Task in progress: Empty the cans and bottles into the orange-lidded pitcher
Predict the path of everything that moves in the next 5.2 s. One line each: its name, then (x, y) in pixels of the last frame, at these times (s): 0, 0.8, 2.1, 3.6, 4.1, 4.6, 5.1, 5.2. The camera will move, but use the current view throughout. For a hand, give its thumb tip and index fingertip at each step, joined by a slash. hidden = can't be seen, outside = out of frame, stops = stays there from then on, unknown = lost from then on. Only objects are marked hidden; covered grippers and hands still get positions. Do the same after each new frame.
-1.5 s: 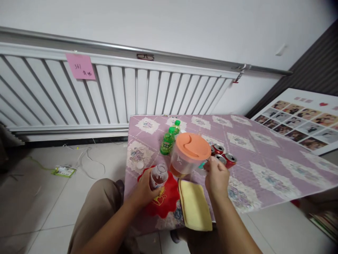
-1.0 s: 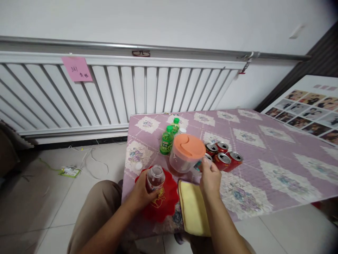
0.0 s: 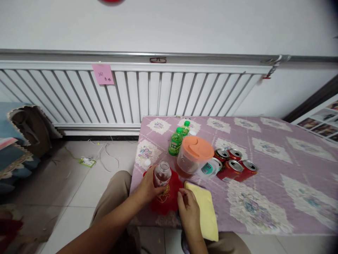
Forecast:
white bottle cap: (147, 162) hidden (163, 209) (166, 165) stops
left hand: (167, 188)/(160, 166) (147, 166)/(149, 159) (157, 207)/(162, 203) (165, 181)/(160, 164) stops
right hand: (179, 193)/(178, 192) (180, 190)/(179, 190) (161, 213)/(162, 199) (162, 168)/(156, 164) (158, 166)/(166, 165) (161, 168)/(158, 159) (159, 169)/(160, 156) (159, 169)/(161, 159)

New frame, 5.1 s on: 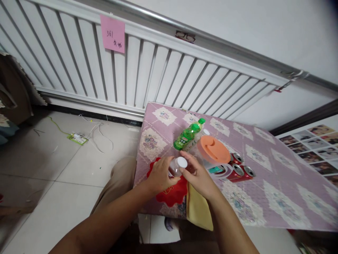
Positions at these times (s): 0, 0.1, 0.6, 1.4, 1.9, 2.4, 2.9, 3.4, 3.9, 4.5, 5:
white bottle cap: (182, 162) (182, 162) (182, 163) (182, 163) (179, 162) (180, 162) (180, 162) (180, 163) (179, 164) (179, 163) (175, 159)
yellow cloth: (199, 206) (199, 206) (199, 206) (199, 206) (199, 206) (202, 200) (221, 199) (184, 169) (189, 185) (188, 182) (183, 180)
right hand: (179, 167)/(179, 153) (179, 167)/(179, 155) (179, 165)/(180, 155) (179, 166)/(182, 155) (203, 197)/(204, 191) (195, 200)/(198, 188) (216, 202)/(217, 184) (184, 165)/(180, 152) (188, 180)/(188, 169) (186, 179)/(188, 167) (181, 179)/(186, 168)

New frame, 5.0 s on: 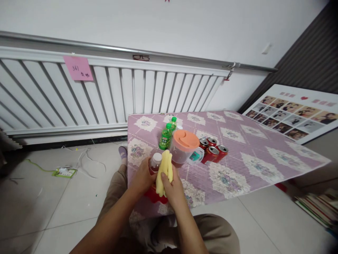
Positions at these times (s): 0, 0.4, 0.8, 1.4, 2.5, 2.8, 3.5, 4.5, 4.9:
yellow cloth: (164, 172) (168, 172) (168, 172) (165, 175) (168, 172) (169, 172) (169, 159) (164, 168) (166, 167)
left hand: (158, 173)/(152, 157) (154, 174)/(155, 160) (157, 176)/(158, 162) (160, 174)/(153, 159) (157, 174)/(158, 157) (160, 174)/(158, 159) (160, 173)/(156, 157) stops
right hand: (163, 172)/(167, 162) (166, 170)/(168, 161) (166, 171)/(168, 162) (164, 175)/(168, 163) (166, 172)/(170, 162) (166, 172)/(170, 164) (167, 163)/(170, 150) (161, 168)/(167, 158) (163, 164)/(166, 157)

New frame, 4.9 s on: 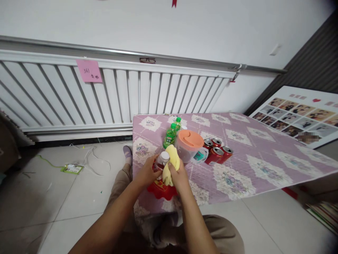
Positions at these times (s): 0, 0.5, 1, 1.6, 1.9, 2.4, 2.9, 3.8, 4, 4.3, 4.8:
yellow cloth: (171, 164) (170, 166) (170, 162) (168, 174) (170, 173) (168, 178) (168, 168) (168, 173) (168, 174) (170, 168) (169, 173)
right hand: (168, 162)/(171, 156) (169, 163)/(173, 155) (165, 164)/(172, 156) (166, 171)/(168, 164) (168, 171)/(170, 164) (166, 174)/(168, 168) (165, 171)/(170, 160) (166, 172)/(169, 162) (166, 173)/(169, 163) (167, 170)/(173, 159) (167, 172)/(170, 165)

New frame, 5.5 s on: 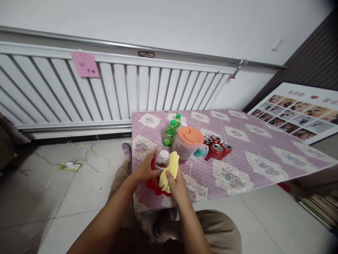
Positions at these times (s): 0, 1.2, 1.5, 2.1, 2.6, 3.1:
clear plastic bottle: (162, 162) (160, 162) (161, 163) (167, 157) (162, 151) (170, 163)
white bottle cap: (164, 155) (162, 154) (162, 153) (157, 141) (153, 138) (163, 149)
yellow cloth: (170, 171) (176, 164) (192, 172) (177, 179) (190, 190) (191, 182)
left hand: (160, 172)/(157, 151) (162, 170)/(157, 154) (162, 169)/(157, 154) (169, 161)/(161, 148) (165, 156)/(154, 143) (174, 169)/(164, 152)
right hand: (168, 170)/(170, 163) (175, 168)/(183, 155) (189, 174)/(195, 165) (183, 169)/(172, 168) (195, 184)/(189, 178) (186, 184)/(190, 172)

